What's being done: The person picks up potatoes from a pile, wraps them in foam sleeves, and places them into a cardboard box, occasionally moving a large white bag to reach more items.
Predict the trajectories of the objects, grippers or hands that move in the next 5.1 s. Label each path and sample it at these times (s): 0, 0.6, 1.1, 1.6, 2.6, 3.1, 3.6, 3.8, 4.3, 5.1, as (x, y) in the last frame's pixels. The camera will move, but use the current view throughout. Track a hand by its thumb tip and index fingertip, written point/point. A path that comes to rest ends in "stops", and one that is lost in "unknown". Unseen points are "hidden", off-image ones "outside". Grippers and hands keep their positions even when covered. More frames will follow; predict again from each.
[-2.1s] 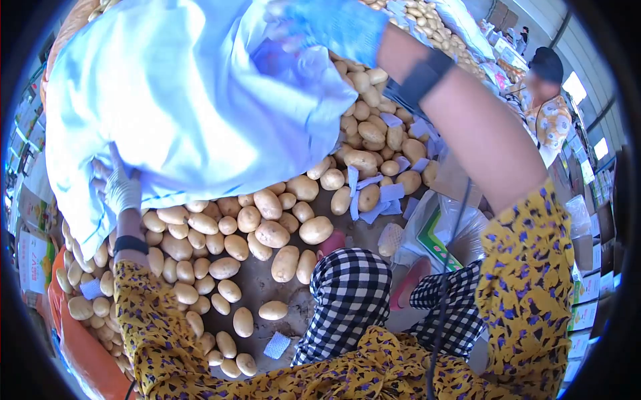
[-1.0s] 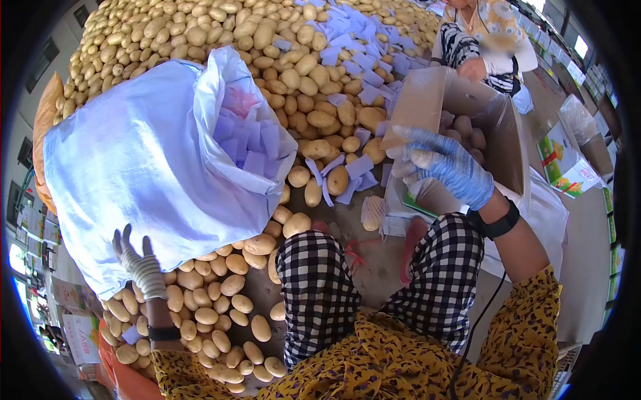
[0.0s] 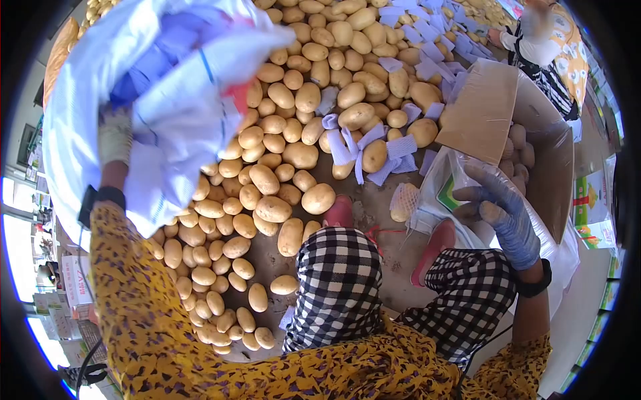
large white woven bag: (150, 105) (152, 105) (143, 93) (247, 91) stops
lavender foam sleeve: hidden hidden hidden hidden (394, 155) (394, 151) (393, 179) (394, 190) (388, 173) (470, 124)
plump yellow potato: hidden (330, 140) (330, 140) (330, 140) (330, 140) (330, 140) (332, 141) (332, 142) (400, 150) (483, 134)
left hand: (120, 122)/(126, 102) (171, 102)/(172, 80) (189, 96)/(185, 66) (250, 90)/(254, 67) (383, 157)/(387, 148) (395, 156)/(403, 149) (335, 145)/(337, 135) (333, 147)/(337, 134) (378, 135)/(388, 137) (457, 163)/(442, 172)
right hand: (488, 206)/(471, 171) (451, 172)/(442, 155) (469, 188)/(452, 149) (495, 204)/(475, 163) (410, 167)/(411, 132) (405, 164)/(395, 142) (407, 174)/(400, 149) (407, 187)/(393, 172) (410, 134)/(401, 139) (463, 149)/(490, 101)

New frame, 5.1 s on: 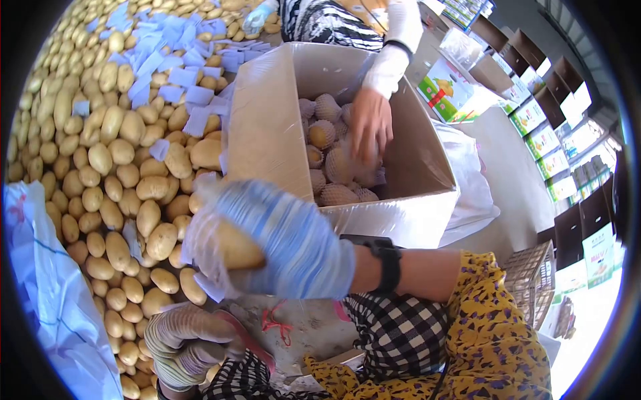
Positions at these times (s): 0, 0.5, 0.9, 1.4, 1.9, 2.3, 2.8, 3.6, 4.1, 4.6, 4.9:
lavender foam sleeve: (205, 245) (344, 125) hidden hidden hidden hidden hidden hidden hidden hidden hidden
plump yellow potato: (230, 245) (362, 125) (325, 189) hidden hidden hidden hidden hidden hidden hidden hidden
lavender foam sleeve: hidden hidden hidden (193, 236) (227, 273) (217, 304) (216, 303) (219, 248) (337, 119) hidden hidden
oval yellow potato: (143, 279) (143, 279) (143, 279) (143, 279) (143, 279) (160, 280) (177, 281) (223, 247) (344, 120) hidden hidden
left hand: (215, 351)/(222, 342) (176, 242)/(179, 229) (209, 255)/(210, 247) (192, 255)/(183, 241) (220, 288)/(229, 257) (174, 290)/(170, 273) (163, 282)/(178, 260) (177, 286)/(187, 273) (191, 255)/(197, 243) (210, 231)/(197, 216) (215, 236)/(205, 225)
right hand: (226, 278)/(211, 176) (362, 105)/(357, 106) (342, 215)/(333, 214) (308, 166)/(297, 159) (246, 287)/(212, 270) (229, 298)/(206, 275) (210, 284)/(206, 257) (219, 208)/(220, 170) (341, 105)/(338, 100) (347, 121)/(344, 107) (305, 125)/(295, 108)

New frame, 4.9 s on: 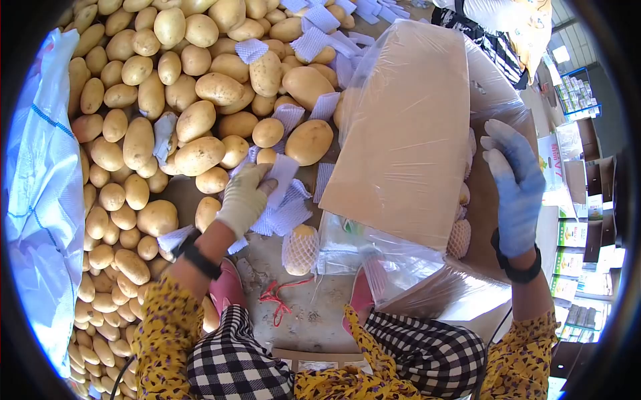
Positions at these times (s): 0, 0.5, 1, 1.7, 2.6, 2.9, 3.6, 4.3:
lavender foam sleeve: (280, 177) (321, 232) (336, 219) (335, 282) (526, 156) (474, 139) hidden hidden
round yellow potato: (267, 132) (267, 132) (271, 128) (343, 209) (539, 169) (486, 145) hidden hidden
left hand: (275, 186)/(267, 166) (314, 247)/(331, 201) (273, 149)/(281, 123) (197, 151)/(251, 110) (295, 185)/(304, 147) (289, 172)/(299, 147) (582, 323)/(563, 232) unknown
right hand: (493, 154)/(492, 127) (352, 278)/(329, 257) (373, 218)/(362, 149) (387, 195)/(336, 144) (553, 169)/(549, 148) (489, 148)/(494, 129) (574, 146)/(573, 120) unknown

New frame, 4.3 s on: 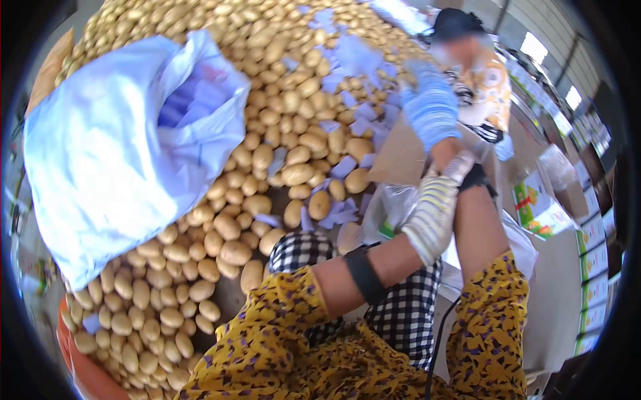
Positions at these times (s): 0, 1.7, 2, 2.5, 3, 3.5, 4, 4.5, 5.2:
lavender foam sleeve: (266, 220) hidden hidden (320, 216) (337, 223) (330, 234) (301, 212) (427, 151) hidden
yellow potato: hidden hidden hidden hidden hidden (265, 198) (351, 172) (447, 145) (436, 164)
left hand: (461, 156)/(474, 164) (339, 190)/(348, 182) (273, 214)/(271, 210) (304, 191)/(307, 189) (257, 216)/(252, 205) (268, 200)/(257, 192) (339, 191)/(343, 176) (365, 143)/(368, 139) (318, 193)/(315, 185)
right hand: (405, 80)/(410, 62) (411, 111)/(391, 107) (369, 151)/(362, 156) (323, 185)/(319, 170) (327, 196)/(320, 180) (331, 203)/(326, 193) (359, 154)/(350, 156) (437, 145)/(446, 139) (439, 158)/(438, 152)

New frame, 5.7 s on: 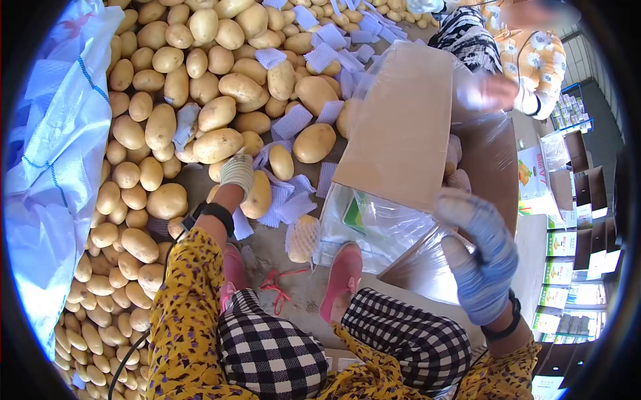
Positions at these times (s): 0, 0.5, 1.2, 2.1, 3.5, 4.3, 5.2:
lavender foam sleeve: hidden (301, 258) (252, 261) (253, 260) hidden hidden hidden
lavender foam sleeve: hidden hidden hidden hidden hidden (317, 246) (256, 281)
left hand: (247, 166)/(247, 161) (283, 268)/(298, 237) (185, 224)/(172, 219) (234, 231)/(246, 198) (264, 202)/(261, 185) (314, 243)/(323, 224) (127, 180)/(124, 159)
right hand: (446, 242)/(448, 207) (306, 252)/(287, 218) (262, 255)/(250, 202) (270, 219)/(263, 194) (491, 182)/(487, 169) (332, 252)/(318, 214) (279, 270)/(257, 247)

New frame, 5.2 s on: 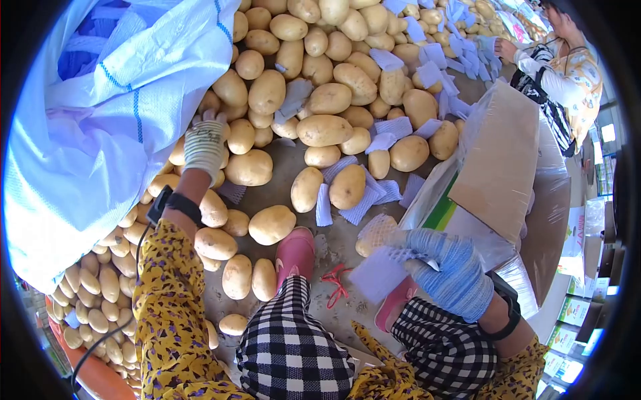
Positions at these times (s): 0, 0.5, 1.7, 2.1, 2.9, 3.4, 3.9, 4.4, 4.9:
lavender foam sleeve: (383, 270) (407, 255) (528, 177) hidden hidden hidden hidden hidden hidden
yellow potato: (213, 128) (417, 222) (526, 188) hidden hidden hidden hidden hidden hidden
lavender foam sleeve: hidden hidden hidden hidden (438, 232) (439, 243) (429, 255) (435, 255) (413, 258)
oval yellow potato: (322, 155) (322, 155) (322, 155) (322, 155) (322, 155) (322, 155) (347, 157) (388, 162) (438, 229)
left hand: (216, 135)/(218, 113) (401, 246)/(404, 182) (415, 189)/(413, 180) (350, 177)/(348, 164) (418, 221)/(427, 210) (438, 229)/(443, 219) (361, 149)/(364, 142) (401, 191)/(381, 136) (420, 255)/(433, 217)
right hand: (407, 263)/(395, 238) (443, 209)/(409, 196) (525, 197)/(528, 193) (543, 200)/(543, 190) (464, 257)/(468, 217) (449, 255)/(460, 214) (449, 257)/(441, 227) (449, 263)/(442, 224) (478, 222)/(445, 193)

